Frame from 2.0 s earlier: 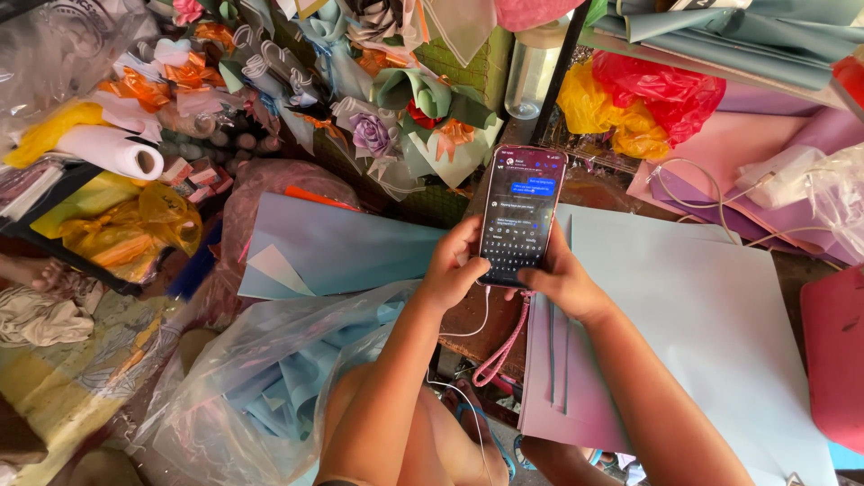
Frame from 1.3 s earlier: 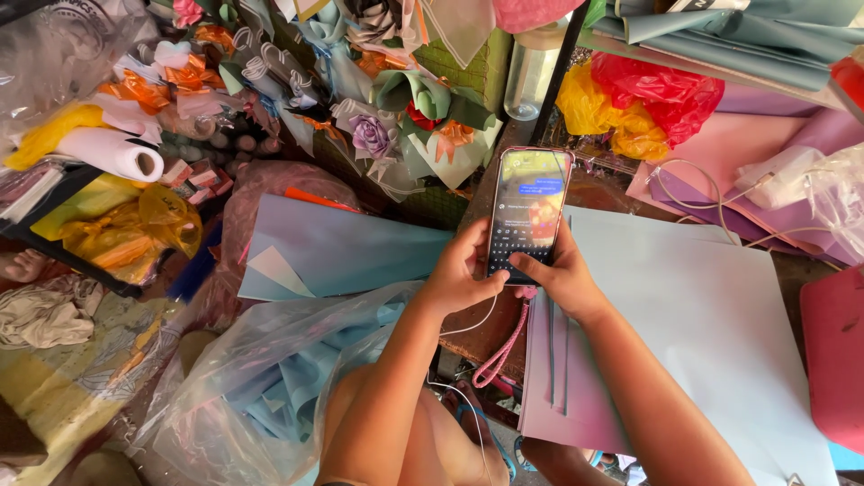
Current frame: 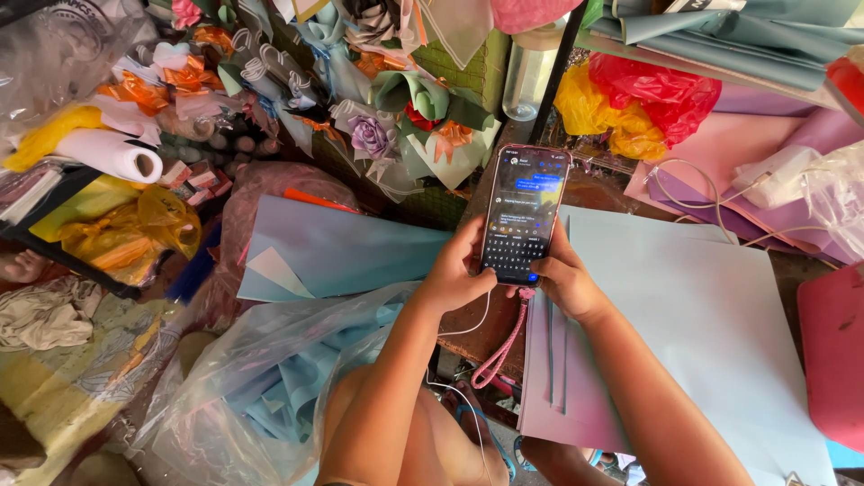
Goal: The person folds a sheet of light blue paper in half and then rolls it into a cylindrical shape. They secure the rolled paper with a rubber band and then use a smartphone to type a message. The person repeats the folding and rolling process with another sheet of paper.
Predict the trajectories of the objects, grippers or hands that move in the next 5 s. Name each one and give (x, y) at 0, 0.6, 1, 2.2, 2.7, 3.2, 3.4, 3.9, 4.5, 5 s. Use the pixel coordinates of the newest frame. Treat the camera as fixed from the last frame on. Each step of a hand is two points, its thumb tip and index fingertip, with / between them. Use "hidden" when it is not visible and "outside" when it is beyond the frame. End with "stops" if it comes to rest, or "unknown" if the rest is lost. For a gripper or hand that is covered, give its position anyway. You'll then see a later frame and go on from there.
smartphone in pink case with strap: (524, 216) (520, 216) (521, 221) (492, 243) (489, 260) stops
light blue paper sheet: (679, 337) (679, 337) (679, 337) (679, 337) (679, 337) (679, 337) (679, 337) (686, 334) (658, 370) (659, 353)
left hand: (495, 272)/(499, 214) (490, 251)/(501, 218) (492, 246)/(502, 222) (464, 231)/(474, 226) (473, 233)/(450, 270) (485, 265)/(467, 244) (579, 390)/(576, 360) (609, 425)/(605, 391) (582, 368)/(574, 341) (633, 359)/(613, 314)
right hand: (530, 268)/(536, 204) (530, 268)/(530, 205) (533, 255)/(521, 212) (615, 359)/(609, 322) unknown

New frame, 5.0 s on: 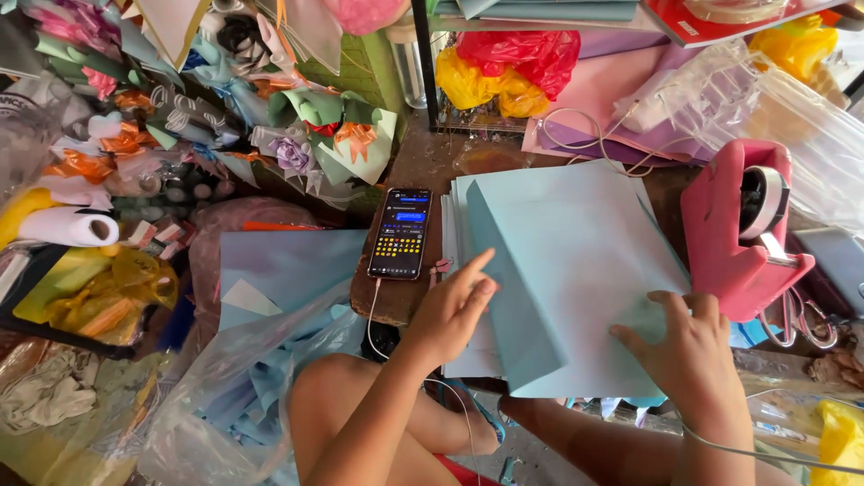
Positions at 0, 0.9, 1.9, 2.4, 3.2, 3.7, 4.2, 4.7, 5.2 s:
light blue paper sheet: (567, 283) (550, 307) (543, 310) stops
left hand: (492, 283)/(491, 253) (522, 319)/(523, 288) (519, 300)/(523, 257) (513, 299)/(518, 257) (514, 298)/(518, 257) (520, 269)/(522, 253) (526, 246)/(528, 225) stops
right hand: (619, 335)/(655, 295) (562, 314)/(559, 271) (537, 314)/(537, 256) (526, 311)/(526, 255) (523, 311)/(526, 256) (524, 310)/(530, 260) (523, 308)/(529, 257) (791, 236)/(789, 248) (768, 281)/(766, 279)

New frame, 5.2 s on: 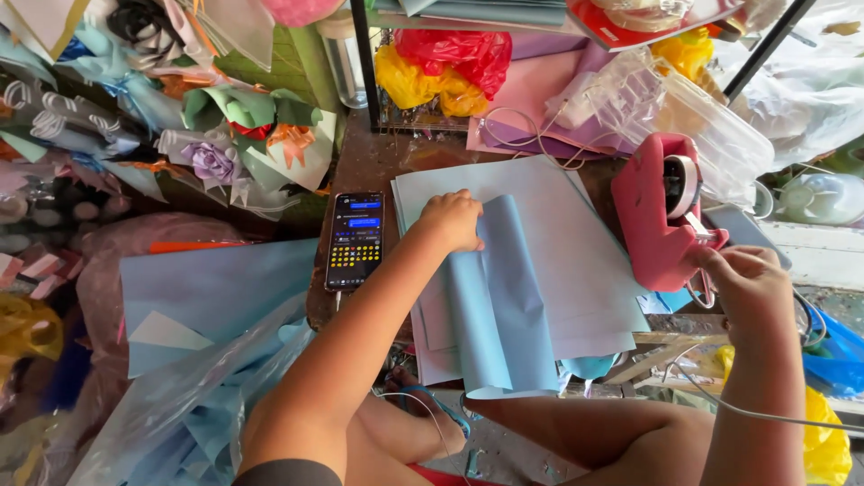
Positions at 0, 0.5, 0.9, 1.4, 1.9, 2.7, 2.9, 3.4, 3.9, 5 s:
light blue paper sheet: (499, 297) (502, 293) (503, 295) (501, 294) (502, 296) (505, 295) (506, 295) (500, 287) (354, 356) (354, 356)
left hand: (483, 247)/(480, 214) (488, 245)/(482, 208) (491, 244)/(485, 204) (493, 244)/(486, 204) (492, 244)/(485, 205) (490, 244)/(484, 205) (490, 244)/(485, 205) (449, 228)/(433, 185) (395, 270)/(314, 236) (391, 289)/(315, 242)

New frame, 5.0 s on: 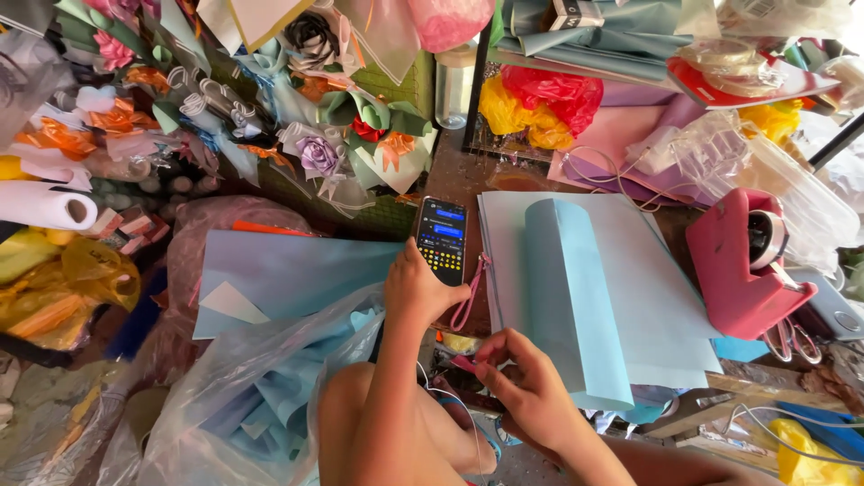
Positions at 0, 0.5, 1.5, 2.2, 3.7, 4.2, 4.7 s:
smartphone in pink case with strap: (440, 243) (557, 286) (539, 293) (549, 299) stops
left hand: (469, 291)/(407, 238) (553, 374)/(497, 265) (492, 368)/(511, 281) (524, 349)/(524, 287) (507, 347)/(520, 283) stops
right hand: (479, 362)/(483, 363) (572, 299)/(561, 263) (553, 347)/(543, 292) (553, 356)/(554, 290) (534, 370)/(550, 295) (540, 353)/(554, 287) (535, 358)/(553, 290)

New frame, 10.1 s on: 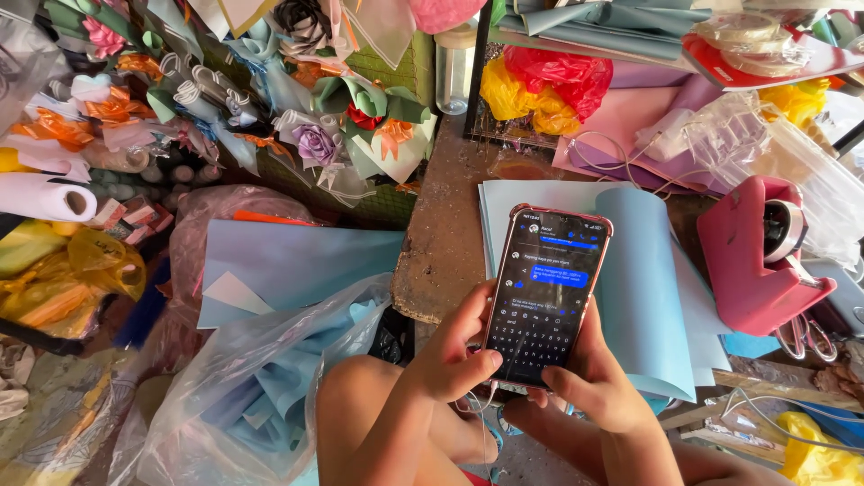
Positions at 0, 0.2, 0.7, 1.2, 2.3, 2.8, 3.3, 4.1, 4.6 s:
smartphone in pink case with strap: (544, 297) (544, 298) (546, 295) (544, 297) (545, 296) (543, 294) (548, 293) (528, 283) (477, 247)
left hand: (498, 354)/(518, 287) (498, 353)/(518, 286) (500, 355)/(519, 285) (501, 346)/(521, 288) (504, 346)/(520, 284) (501, 319)/(524, 290) (498, 323)/(521, 283) (478, 301)/(505, 275) (440, 261)/(464, 237)
right hand: (543, 369)/(548, 289) (555, 376)/(549, 289) (543, 357)/(549, 287) (536, 379)/(550, 291) (554, 354)/(546, 292) (559, 335)/(538, 290) (574, 318)/(537, 289) (542, 329)/(533, 281) (577, 479)/(646, 452)

